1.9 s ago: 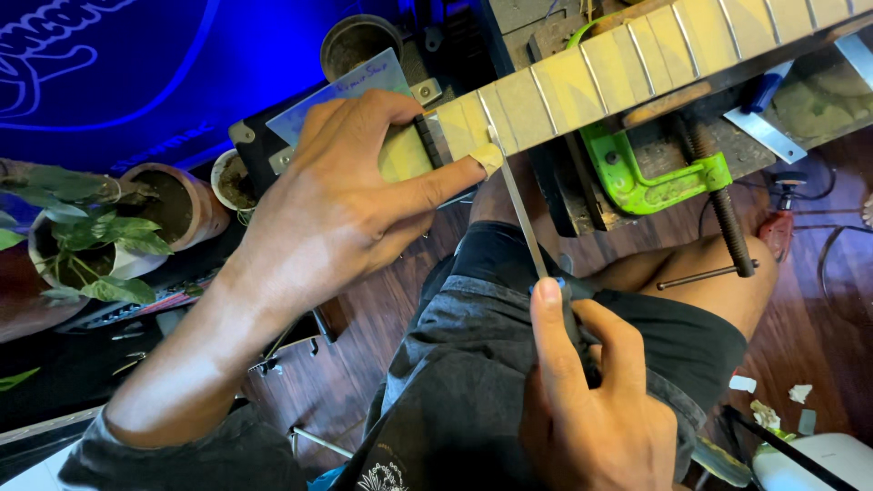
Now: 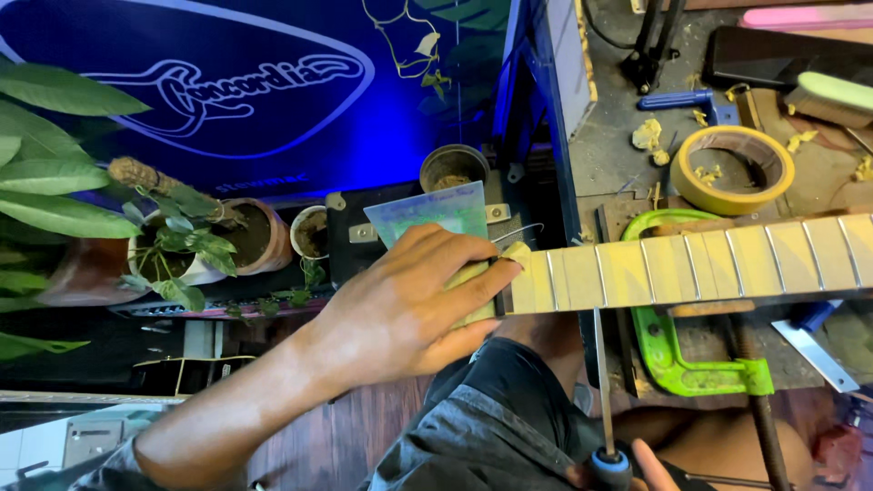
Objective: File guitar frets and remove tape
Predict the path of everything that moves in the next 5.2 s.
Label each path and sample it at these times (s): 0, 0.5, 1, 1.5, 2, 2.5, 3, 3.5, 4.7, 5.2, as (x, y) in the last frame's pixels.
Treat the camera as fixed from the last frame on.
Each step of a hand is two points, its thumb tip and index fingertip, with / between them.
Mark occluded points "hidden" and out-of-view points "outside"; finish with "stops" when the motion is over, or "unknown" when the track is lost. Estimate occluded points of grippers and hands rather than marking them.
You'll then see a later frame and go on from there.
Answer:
fret file with blue and black handle: hidden hidden (614, 433) (586, 411) (574, 411) (575, 399) (586, 362) (567, 404) (564, 379) (579, 445)
left hand: (495, 323)/(510, 270) (493, 310)/(561, 308) (513, 340)/(498, 200) (485, 324)/(528, 309) (486, 334)/(540, 314) (477, 327)/(530, 312) (478, 322)/(528, 310) (480, 326)/(526, 310) (474, 335)/(532, 304) (476, 346)/(537, 300)

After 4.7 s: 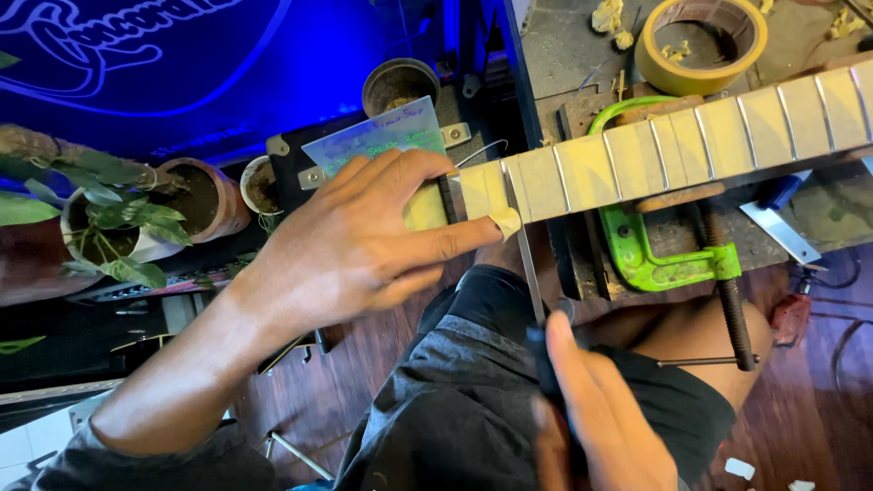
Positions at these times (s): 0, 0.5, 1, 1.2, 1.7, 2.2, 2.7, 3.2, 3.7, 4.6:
fret file with blue and black handle: (536, 300) (558, 359) (526, 248) (552, 352) (652, 274) (617, 202) (663, 175) outside outside (721, 392)
strip of yellow masking tape: (517, 188) (517, 188) (517, 188) (517, 188) (517, 188) (517, 188) (524, 200) (511, 2) (770, 340) (623, 414)
left hand: (440, 270)/(494, 228) (443, 281)/(499, 223) (443, 279)/(491, 226) (439, 277)/(493, 224) (444, 266)/(486, 229) (448, 254)/(488, 221) (439, 259)/(488, 223) (442, 260)/(483, 225) (452, 270)/(466, 215) (627, 436)/(653, 384)
right hand: (565, 386)/(567, 315) (564, 449)/(573, 365) (550, 355)/(547, 269) (584, 423)/(581, 347) (584, 344)/(627, 266) (519, 235)/(521, 250) (554, 215)/(556, 221) outside (794, 345)/(804, 333) (647, 422)/(640, 414)

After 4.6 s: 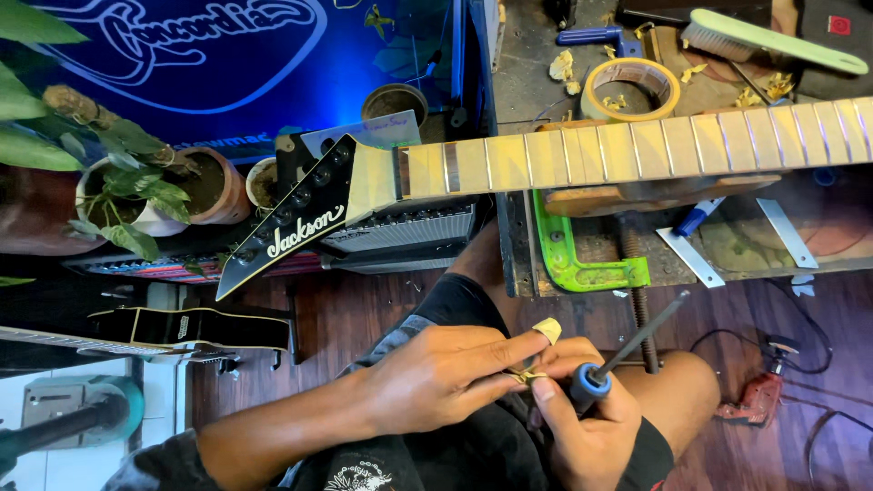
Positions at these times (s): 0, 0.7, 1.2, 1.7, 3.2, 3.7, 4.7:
fret file with blue and black handle: (610, 364) (607, 409) (578, 431) (574, 437) (855, 270) (798, 295) (659, 447)
roll of yellow masking tape: (630, 93) (630, 93) (630, 93) (630, 93) (630, 93) (628, 151) (620, 352)
strip of yellow masking tape: (525, 375) (537, 403) (516, 410) hidden hidden hidden hidden
left hand: (520, 385)/(543, 336) (529, 407)/(560, 363) (505, 429)/(538, 359) (507, 422)/(535, 338) (723, 232)/(730, 207) (655, 138)/(698, 93) (579, 409)/(538, 353)
right hand: (546, 386)/(543, 382) (543, 416)/(552, 377) (523, 447)/(520, 436) (519, 439)/(523, 434) (773, 281)/(774, 282) (723, 303)/(724, 297) (558, 430)/(575, 382)

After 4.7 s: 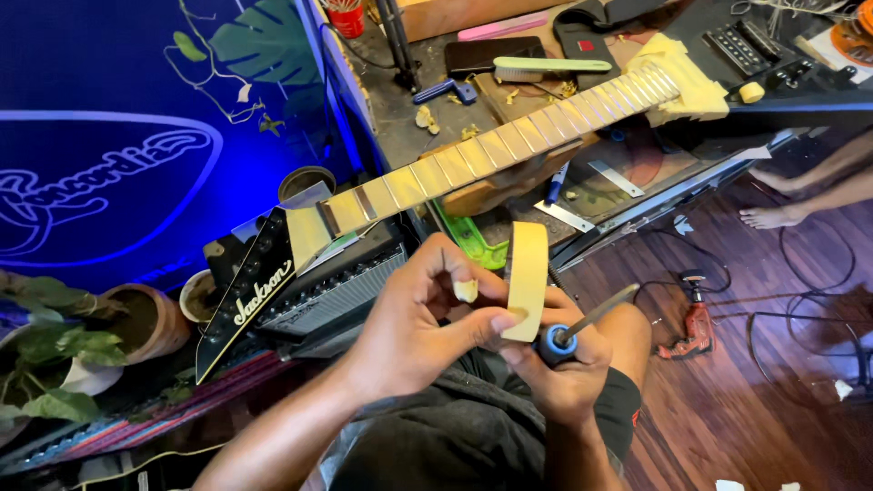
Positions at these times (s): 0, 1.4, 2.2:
fret file with blue and black handle: (573, 330) (571, 341) (543, 345)
roll of yellow masking tape: (527, 281) (551, 280) (484, 286)
left hand: (504, 315)/(465, 290) (476, 332)/(456, 319) (463, 353)/(453, 361)
right hand: (508, 352)/(507, 315) (508, 316)/(524, 322) (481, 352)/(494, 338)

